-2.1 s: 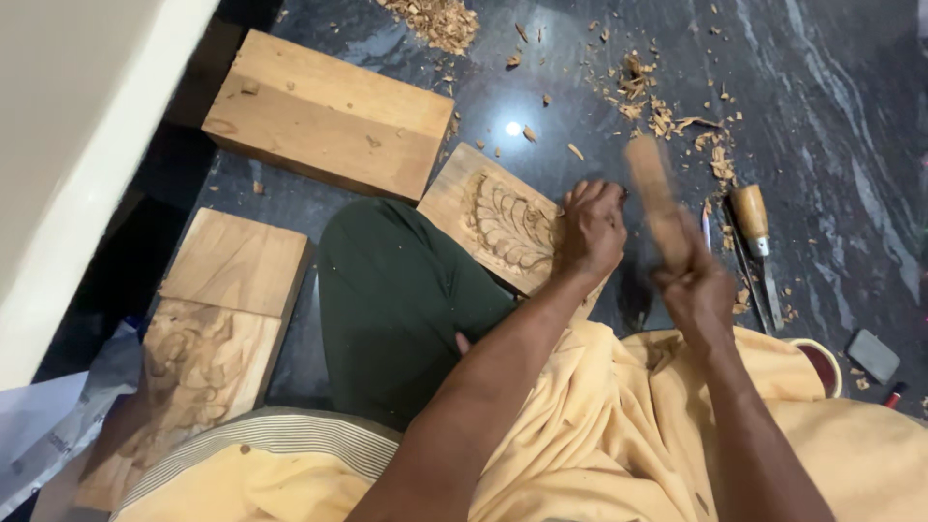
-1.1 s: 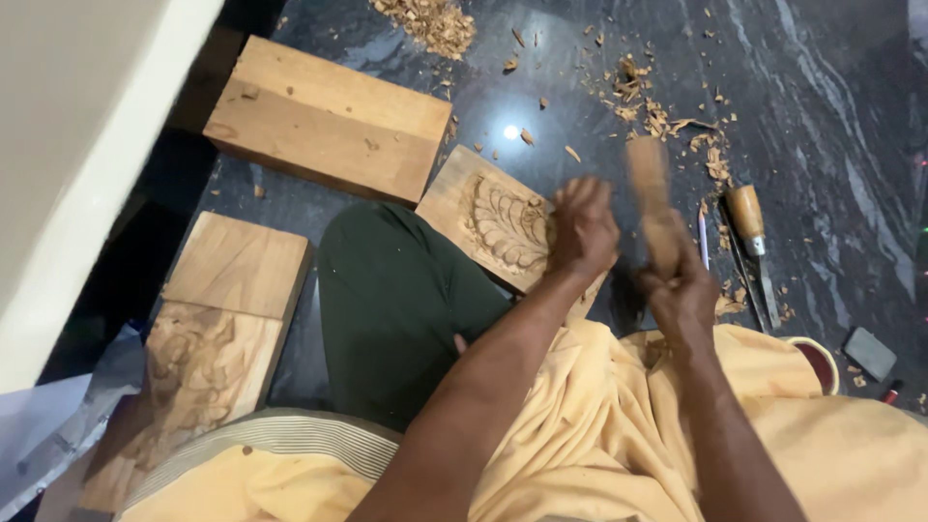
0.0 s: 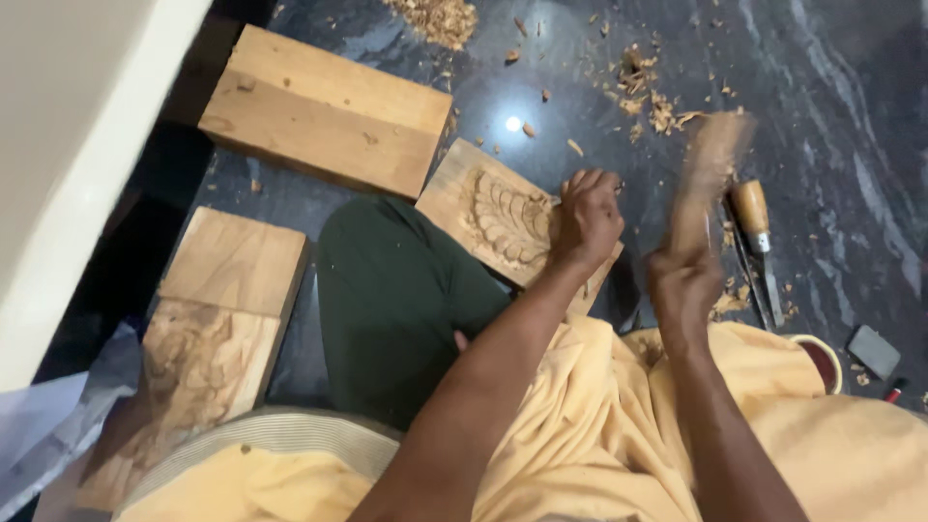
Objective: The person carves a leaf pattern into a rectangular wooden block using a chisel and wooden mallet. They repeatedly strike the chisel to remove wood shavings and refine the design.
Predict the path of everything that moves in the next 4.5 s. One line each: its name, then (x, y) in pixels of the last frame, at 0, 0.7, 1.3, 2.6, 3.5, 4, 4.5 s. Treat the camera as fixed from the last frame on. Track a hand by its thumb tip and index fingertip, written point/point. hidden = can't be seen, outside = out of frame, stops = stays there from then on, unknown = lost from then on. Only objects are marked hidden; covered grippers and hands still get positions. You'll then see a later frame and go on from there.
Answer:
wooden mallet: (705, 186) (723, 198) (755, 208) (790, 193) (719, 179) (654, 188) (743, 187)
left hand: (607, 203)/(613, 198) (606, 200)/(615, 189) (618, 194)/(625, 183) (613, 192)/(619, 190) (599, 202)/(606, 191) (598, 194)/(605, 187) (603, 183)/(610, 178)
right hand: (653, 258)/(671, 228) (669, 264)/(694, 241) (692, 270)/(720, 248) (709, 256)/(747, 227) (662, 251)/(672, 236) (646, 263)/(674, 207) (681, 252)/(710, 228)

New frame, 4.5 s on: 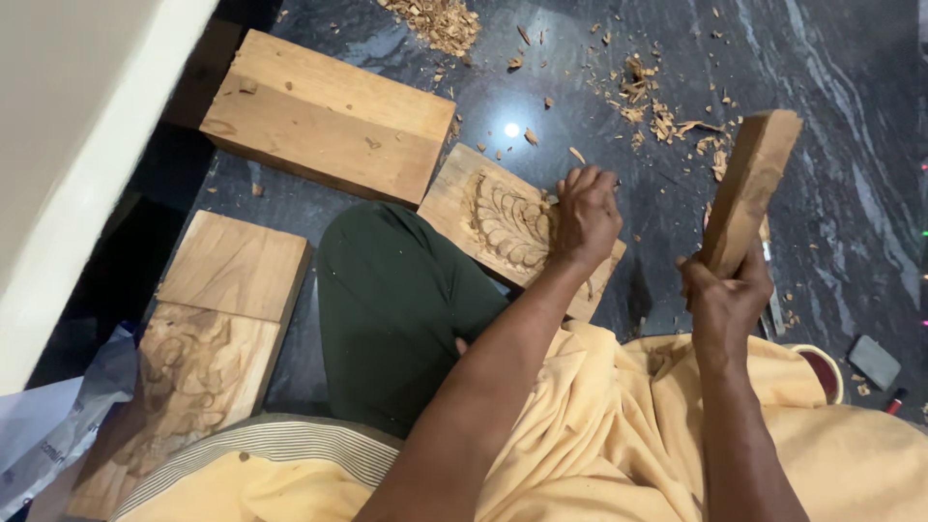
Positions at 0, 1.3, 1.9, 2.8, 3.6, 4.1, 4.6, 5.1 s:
wooden mallet: (748, 194) (644, 196) (710, 179) (717, 170) (760, 242) (721, 231) (720, 229) (760, 148)
thin metal carving chisel: (615, 184) (608, 188) (609, 186) (612, 183) (500, 126) (569, 151) (562, 158) (566, 158)
left hand: (607, 188)/(613, 183) (600, 202)/(608, 192) (603, 187)/(613, 181) (601, 191)/(612, 182) (499, 84)/(503, 86) (587, 133)/(595, 133) (561, 166)/(571, 157) (557, 171)/(573, 163)
right hand: (685, 259)/(715, 234) (658, 249)/(670, 226) (658, 255)/(691, 219) (659, 245)/(671, 224) (708, 306)/(734, 274) (677, 293)/(695, 274) (678, 292)/(694, 271) (706, 229)/(740, 186)

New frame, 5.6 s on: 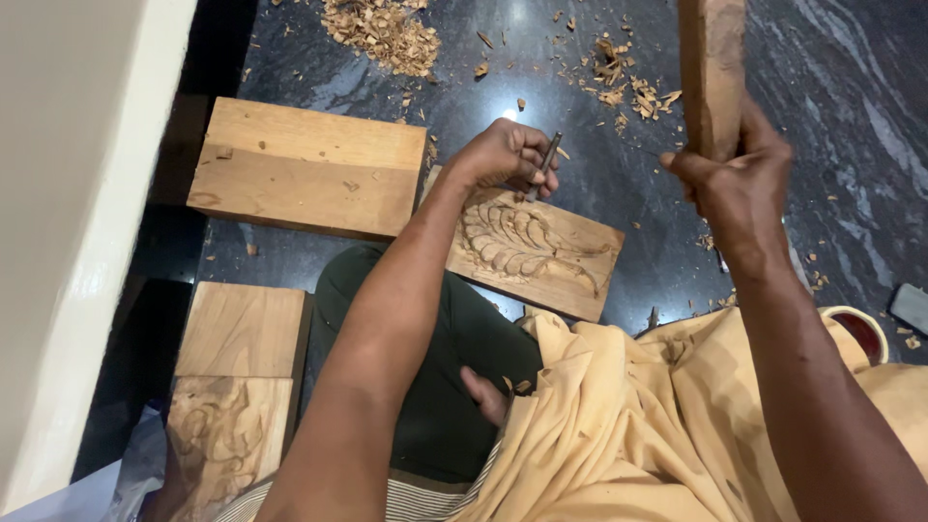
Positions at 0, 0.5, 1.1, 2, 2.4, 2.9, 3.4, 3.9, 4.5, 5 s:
wooden mallet: (713, 75) (707, 74) (625, 123) (668, 104) (607, 160) (662, 109) (641, 141) (757, 128) (663, 152) (703, 149)
thin metal carving chisel: (545, 164) (549, 170) (551, 172) (556, 177) (555, 177) (561, 174) (561, 183) (563, 178) (573, 185) (573, 184)
left hand: (542, 174)/(556, 163) (544, 185)/(558, 175) (543, 192)/(555, 182) (549, 193)/(563, 183) (549, 191)/(563, 180) (557, 188)/(570, 180) (550, 201)/(563, 194) (561, 184)/(576, 175) (566, 200)/(581, 191) (566, 199)/(582, 192)
right hand: (669, 157)/(704, 94) (662, 157)/(700, 94) (636, 206)/(644, 140) (642, 196)/(677, 126) (644, 218)/(653, 155) (661, 198)/(683, 121) (650, 218)/(662, 158) (713, 215)/(767, 146) (645, 231)/(679, 155) (667, 230)/(705, 181)

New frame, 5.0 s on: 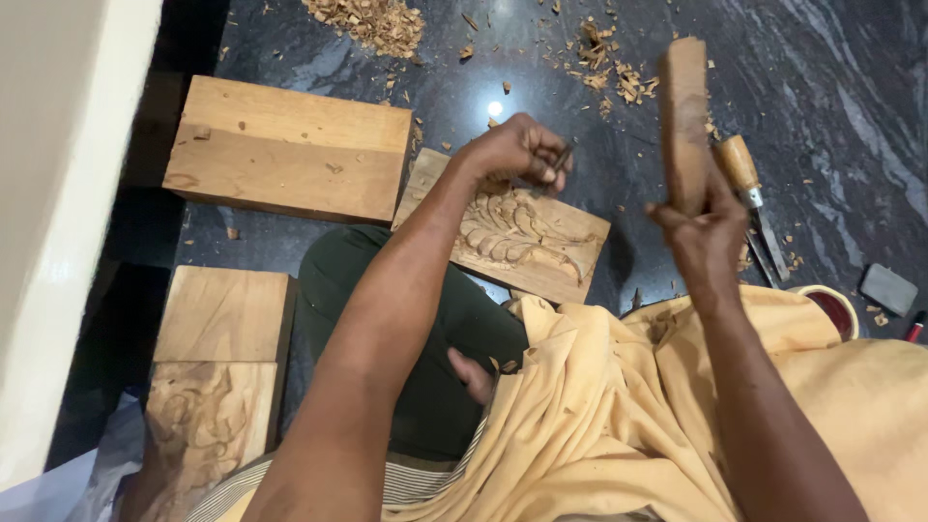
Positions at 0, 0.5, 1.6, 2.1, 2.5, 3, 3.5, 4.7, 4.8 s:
wooden mallet: (686, 128) (664, 125) (762, 115) (712, 159) (732, 190) (733, 146) (645, 171) (737, 197) (746, 200)
thin metal carving chisel: (558, 164) (563, 170) (566, 177) (569, 142) (568, 173) (572, 177) (569, 183) stops
left hand: (551, 180)/(567, 172) (556, 186)/(568, 180) (560, 183)/(574, 183) (567, 146)/(577, 146) (554, 189)/(570, 184) (557, 193)/(573, 190) (555, 198)/(573, 195) (563, 194)/(578, 192) (562, 200)/(578, 198)
right hand: (650, 209)/(687, 160) (653, 215)/(677, 155) (697, 203)/(737, 164) (671, 237)/(707, 197) (692, 263)/(742, 205) (677, 223)/(721, 184) (647, 235)/(680, 185) (692, 269)/(758, 210) (699, 271)/(766, 214)

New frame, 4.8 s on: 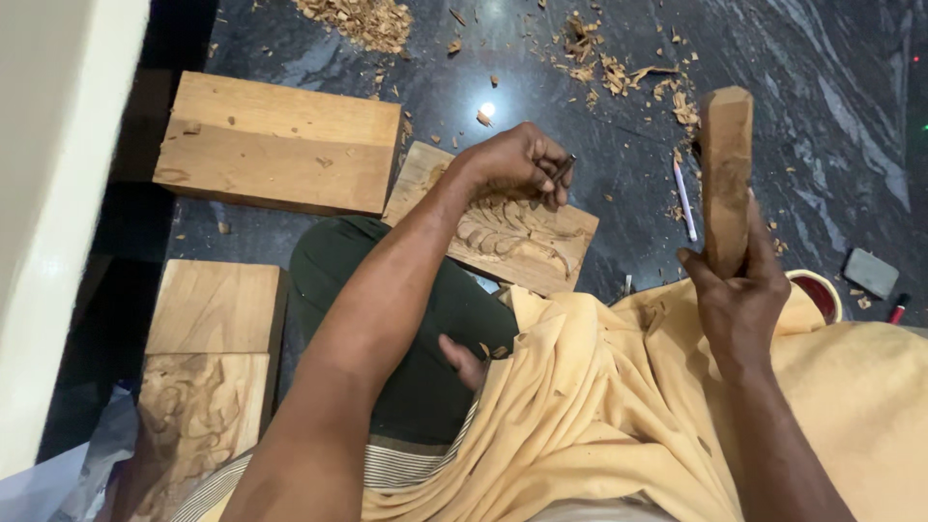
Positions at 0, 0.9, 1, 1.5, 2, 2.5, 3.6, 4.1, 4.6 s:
wooden mallet: (726, 183) (672, 175) (619, 199) (624, 211) (626, 209) (626, 209) (716, 38) (600, 21) (549, 48)
thin metal carving chisel: (560, 174) (565, 186) (563, 188) (362, 135) (377, 161) (430, 149) (497, 133) (500, 137) (504, 143)
left hand: (549, 188)/(565, 186) (547, 206)/(564, 207) (554, 196)/(568, 196) (352, 122)/(358, 113) (382, 154)/(374, 137) (437, 149)/(431, 133) (502, 143)/(506, 134) (507, 147)/(508, 140) (508, 154)/(511, 145)
right hand: (682, 253)/(744, 195) (640, 257)/(682, 193) (632, 263)/(672, 197) (621, 269)/(652, 227) (527, 196)/(529, 161) (634, 193)/(657, 137) (662, 133)/(688, 109) (588, 96)/(618, 33) (587, 114)/(587, 47)

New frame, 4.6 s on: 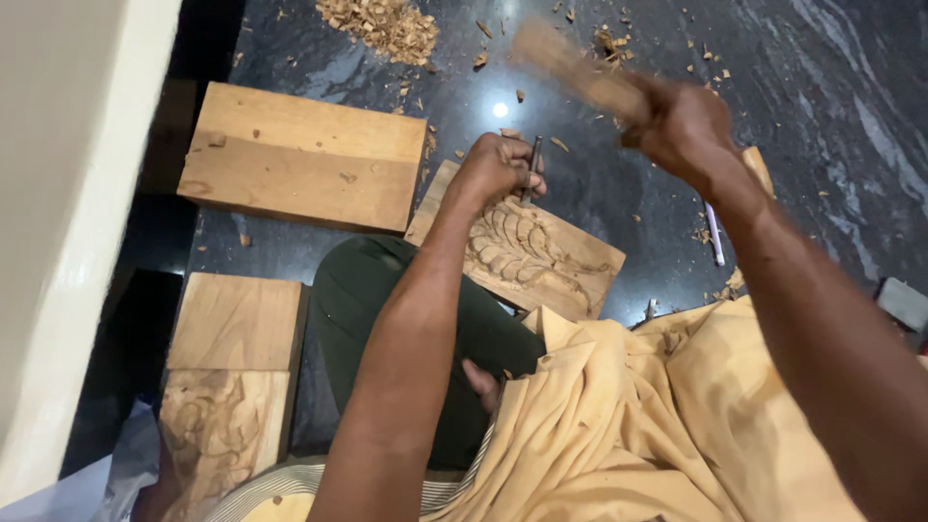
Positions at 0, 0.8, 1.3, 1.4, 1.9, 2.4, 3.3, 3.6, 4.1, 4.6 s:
wooden mallet: (583, 75) (679, 40) (572, 71) (563, 117) (563, 140) (664, 45) (700, 70) (621, 83) (626, 89) (615, 105)
thin metal carving chisel: (532, 168) (513, 162) (518, 168) (520, 168) (520, 184) (521, 174) (526, 173) (536, 176) (538, 180) (538, 184)
left hand: (536, 180)/(540, 170) (518, 163)/(523, 155) (524, 173)/(529, 164) (526, 176)/(530, 168) (527, 181)/(532, 172) (526, 179)/(532, 168) (535, 176)/(541, 164) (542, 186)/(550, 175) stops
right hand: (622, 145)/(624, 77) (640, 104)/(689, 27) (611, 157)/(619, 81) (616, 167)/(604, 104) (620, 185)/(604, 125) (632, 113)/(682, 34) (669, 159)/(717, 94) (635, 178)/(664, 106) (627, 171)/(659, 101) (620, 185)/(650, 116)

